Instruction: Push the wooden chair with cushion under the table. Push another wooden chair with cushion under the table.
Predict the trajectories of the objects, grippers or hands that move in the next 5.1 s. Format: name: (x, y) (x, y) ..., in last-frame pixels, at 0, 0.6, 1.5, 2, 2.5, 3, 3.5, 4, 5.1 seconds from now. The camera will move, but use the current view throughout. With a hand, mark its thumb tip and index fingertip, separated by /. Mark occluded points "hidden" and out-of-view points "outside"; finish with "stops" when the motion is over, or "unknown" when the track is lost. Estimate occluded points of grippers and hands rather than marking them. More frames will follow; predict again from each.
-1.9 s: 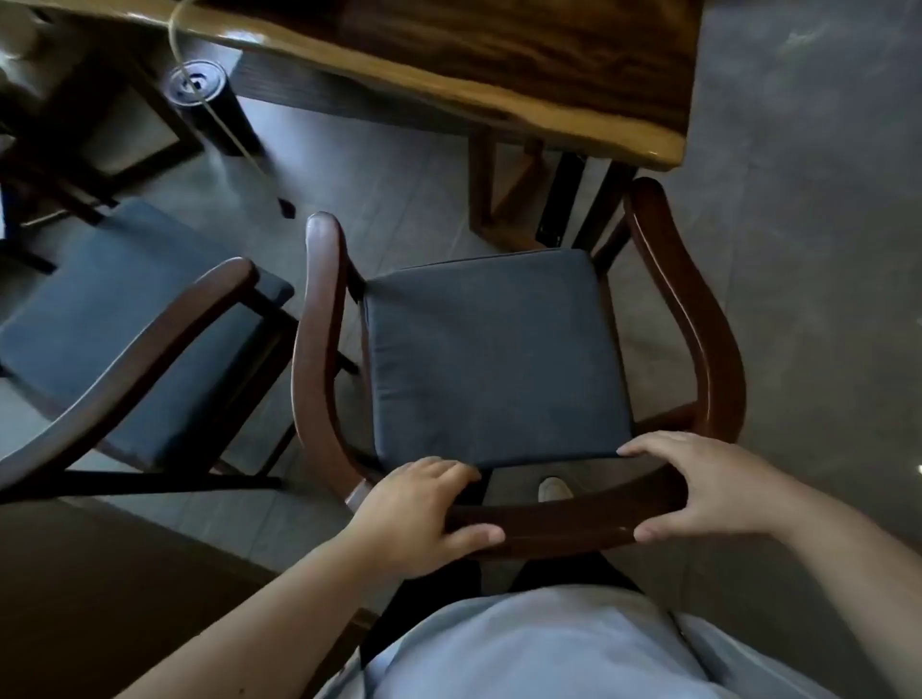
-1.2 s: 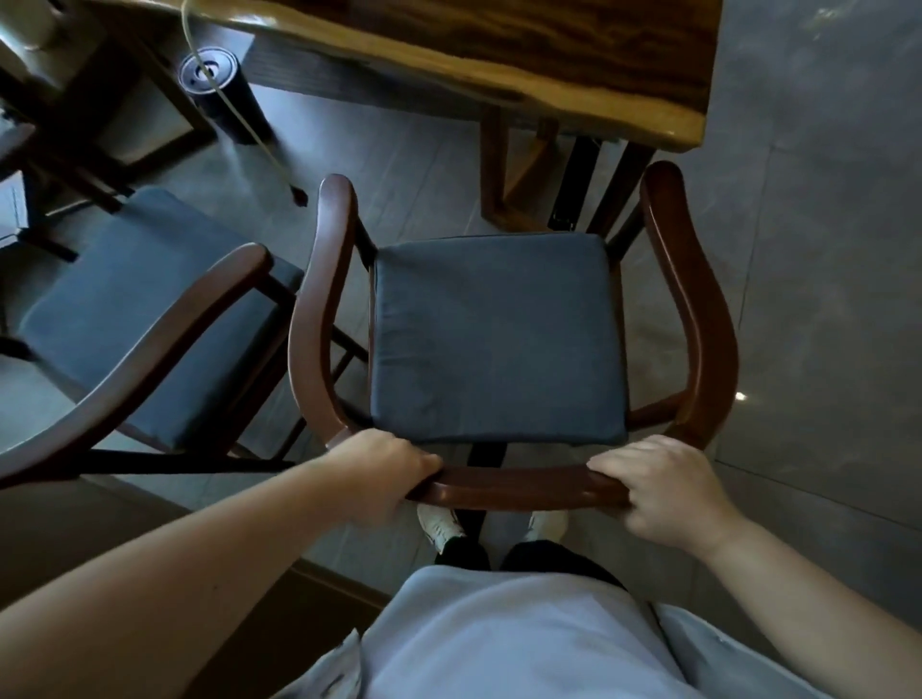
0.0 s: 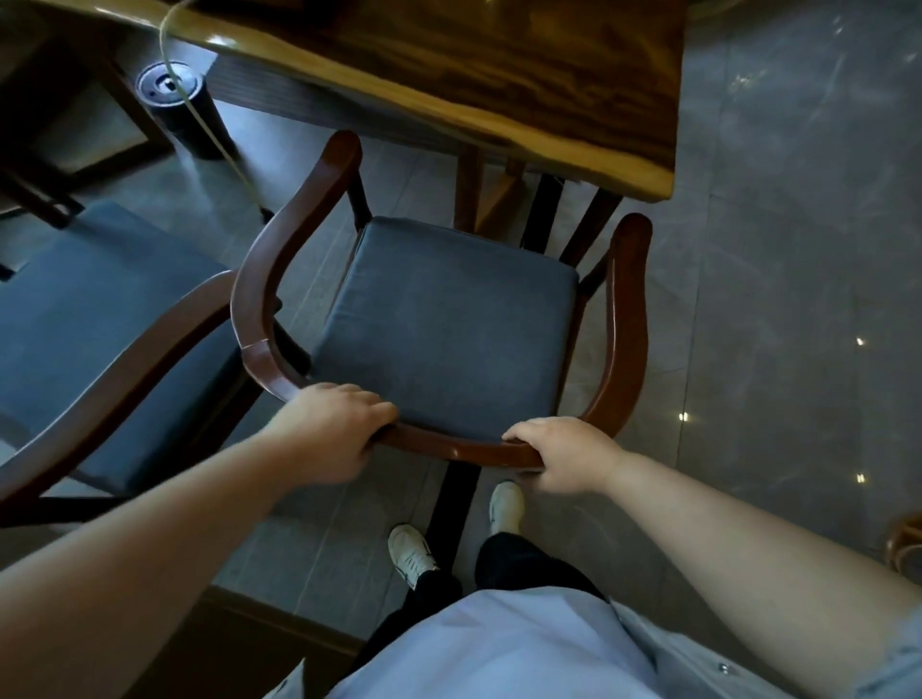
wooden armchair with blue cushion: (449, 331) (464, 328) (473, 318) (455, 299) (457, 292) (463, 296) (326, 263) stops
left hand: (374, 442)/(394, 423) (431, 447)/(424, 438) (412, 424)/(418, 409) (363, 377)/(388, 366) (351, 358)/(372, 351) (361, 380)/(384, 344) (190, 444)/(150, 402) (7, 469)/outside outside
right hand: (516, 478)/(501, 443) (587, 456)/(587, 438) (567, 443)/(537, 412) (484, 412)/(468, 395) (464, 403)/(455, 386) (471, 419)/(467, 394) (295, 382)/(244, 325) (129, 409)/(93, 375) (7, 483)/(20, 444)

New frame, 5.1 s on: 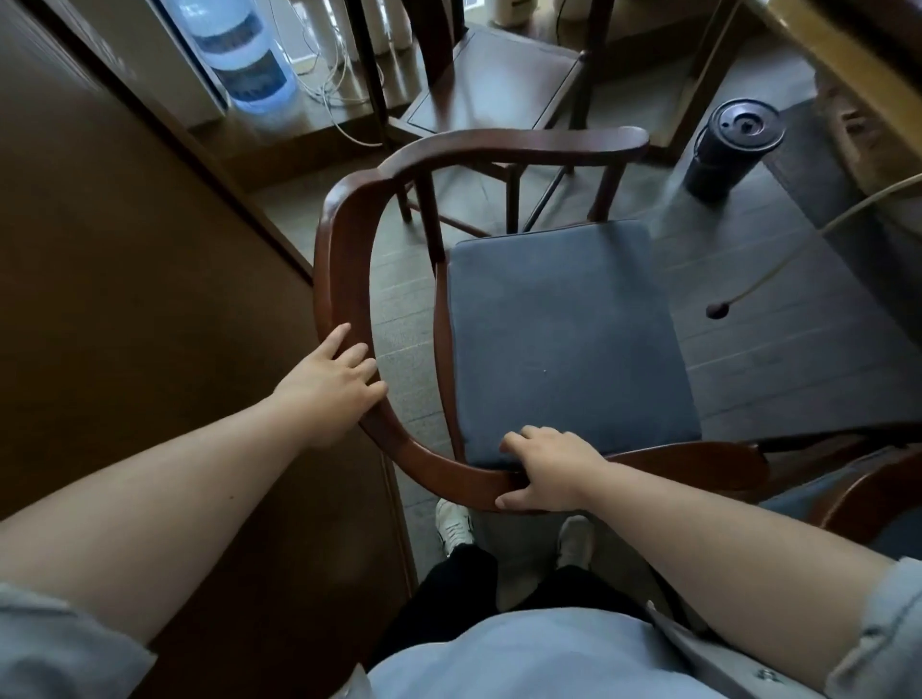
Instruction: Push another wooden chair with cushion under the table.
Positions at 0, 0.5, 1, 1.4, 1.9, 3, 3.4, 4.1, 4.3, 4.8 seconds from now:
wooden armchair with blue cushion: (555, 346) (562, 351) (614, 349) (629, 353) (619, 335) (659, 302) (669, 297) (670, 291) (680, 295) (681, 294)
left hand: (355, 409)/(387, 381) (385, 416)/(399, 399) (519, 467)/(526, 458) (546, 469)/(549, 437) (472, 365)/(473, 353) (538, 313)/(548, 287) (560, 309)/(559, 286) (559, 274)/(571, 254) (576, 286)/(587, 268) (581, 289)/(592, 272)
right hand: (493, 499)/(503, 447) (522, 489)/(571, 487) (691, 464)/(706, 478) (714, 459)/(737, 472) (562, 509)/(598, 443) (680, 475)/(678, 454) (647, 443)/(658, 414) (608, 380)/(621, 369) (635, 397)/(644, 387) (639, 396)/(660, 370)

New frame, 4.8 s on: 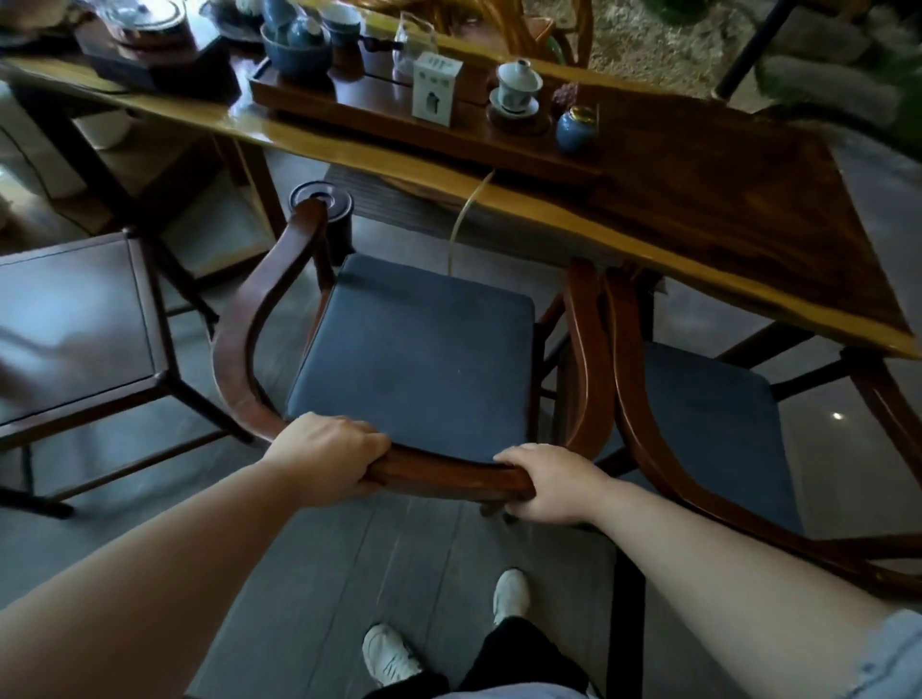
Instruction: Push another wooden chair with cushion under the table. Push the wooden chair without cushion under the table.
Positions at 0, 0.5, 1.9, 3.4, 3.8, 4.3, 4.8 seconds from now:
wooden armchair with blue cushion: (418, 363) (254, 279) stops
wooden chair without cushion: (72, 329) (72, 329) outside (39, 319) (105, 312) stops
left hand: (386, 477)/(377, 452) (302, 444)/(284, 422) outside outside outside outside outside
right hand: (505, 502)/(490, 462) (369, 419)/(351, 370) outside outside outside/(18, 373) outside outside

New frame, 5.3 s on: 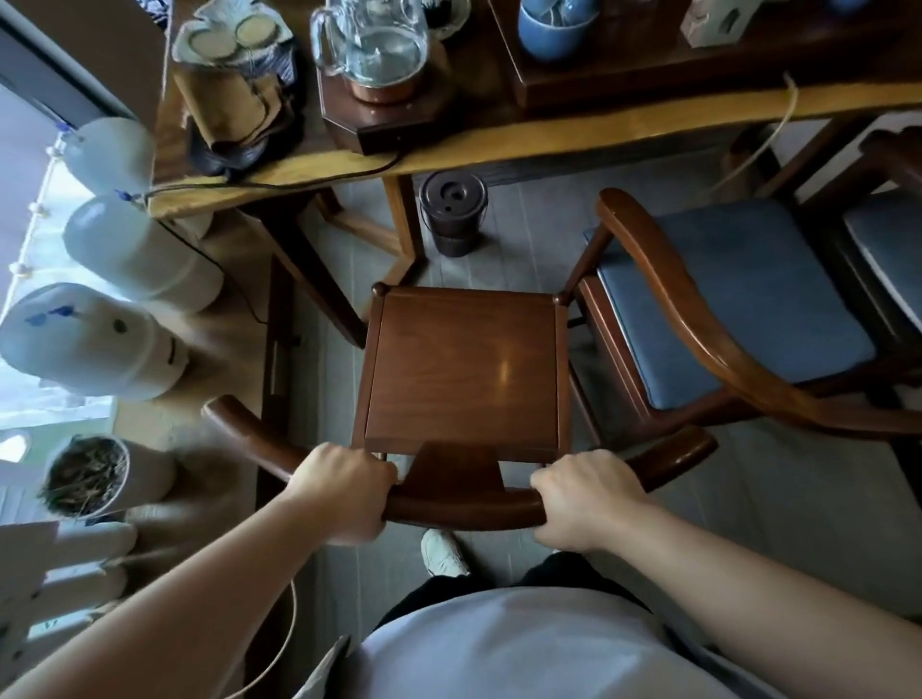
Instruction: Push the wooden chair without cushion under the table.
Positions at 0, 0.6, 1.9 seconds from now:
wooden chair without cushion: (464, 378) (481, 339) (514, 354)
left hand: (379, 501)/(383, 491) (448, 458)/(448, 457) (479, 472)/(477, 469)
right hand: (540, 525)/(548, 508) (606, 444)/(608, 427) (621, 445)/(631, 427)

